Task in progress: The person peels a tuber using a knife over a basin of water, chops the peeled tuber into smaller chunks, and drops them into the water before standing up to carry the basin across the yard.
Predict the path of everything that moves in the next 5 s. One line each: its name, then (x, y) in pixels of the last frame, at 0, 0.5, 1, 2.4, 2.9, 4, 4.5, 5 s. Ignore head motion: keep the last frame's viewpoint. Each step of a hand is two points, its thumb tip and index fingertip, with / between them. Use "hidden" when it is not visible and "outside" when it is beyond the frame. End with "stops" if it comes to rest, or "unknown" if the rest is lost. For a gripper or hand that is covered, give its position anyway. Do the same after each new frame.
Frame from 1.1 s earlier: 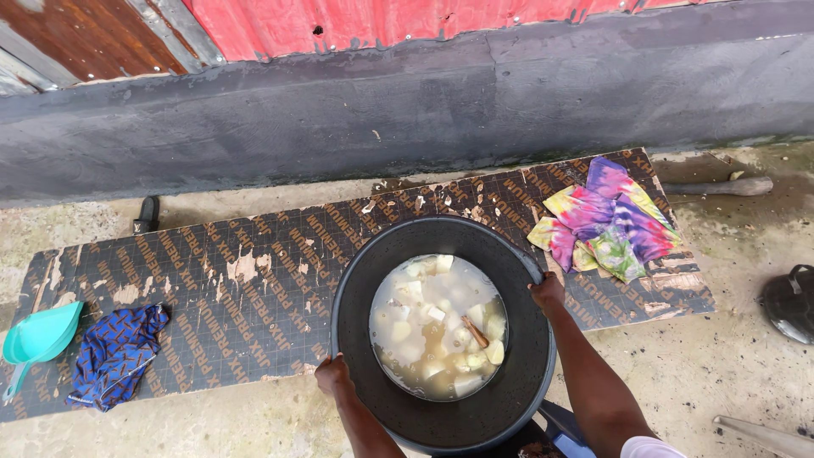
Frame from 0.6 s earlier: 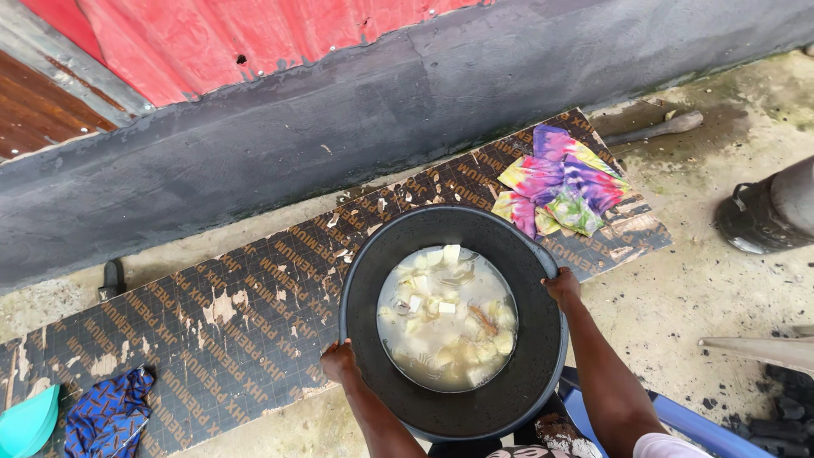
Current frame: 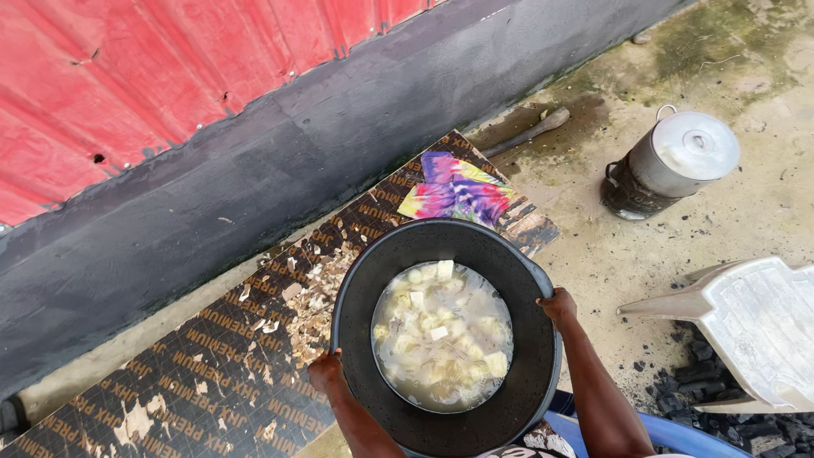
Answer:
black plastic basin of tuber chunks: (445, 338) (501, 308) (519, 278) (647, 221) (657, 195) (722, 209) (728, 230) (741, 210)
left hand: (340, 345)/(327, 349) (397, 284)/(387, 289) (421, 240)/(411, 243) (542, 194)/(532, 195) (553, 176)/(544, 180) (632, 257)/(618, 267) (638, 285)/(634, 298) (666, 271)/(662, 282)
right hand: (530, 296)/(545, 293) (598, 294)/(613, 298) (623, 292)/(649, 290) (755, 223)/(769, 222) (763, 194)/(781, 190) (790, 154)/(794, 141) (789, 176)/(789, 165) (791, 157)/(791, 146)

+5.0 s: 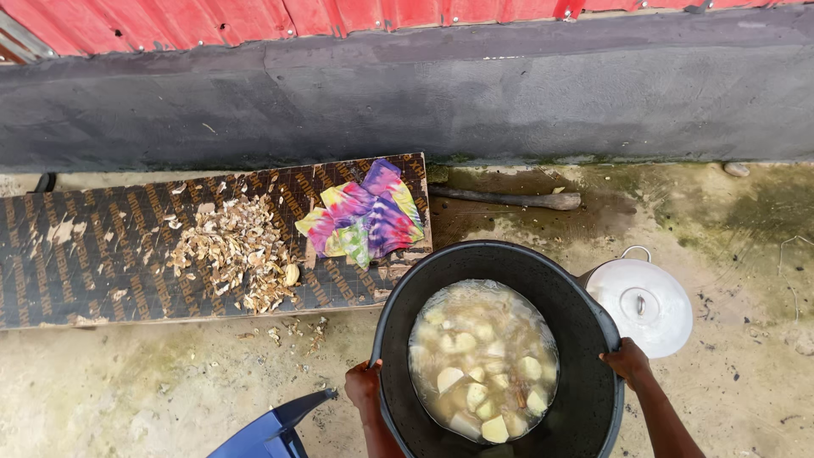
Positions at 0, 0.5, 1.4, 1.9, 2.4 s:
black plastic basin of tuber chunks: (496, 359) (497, 381) (466, 380) (454, 385) (459, 383)
left hand: (381, 356)/(375, 363) (396, 419)/(395, 434) outside (380, 446)/outside (367, 438)/(382, 456)
right hand: (593, 349)/(612, 343) (573, 333)/(583, 316) (501, 313)/(503, 286) (493, 317)/(498, 295) (489, 307)/(509, 300)

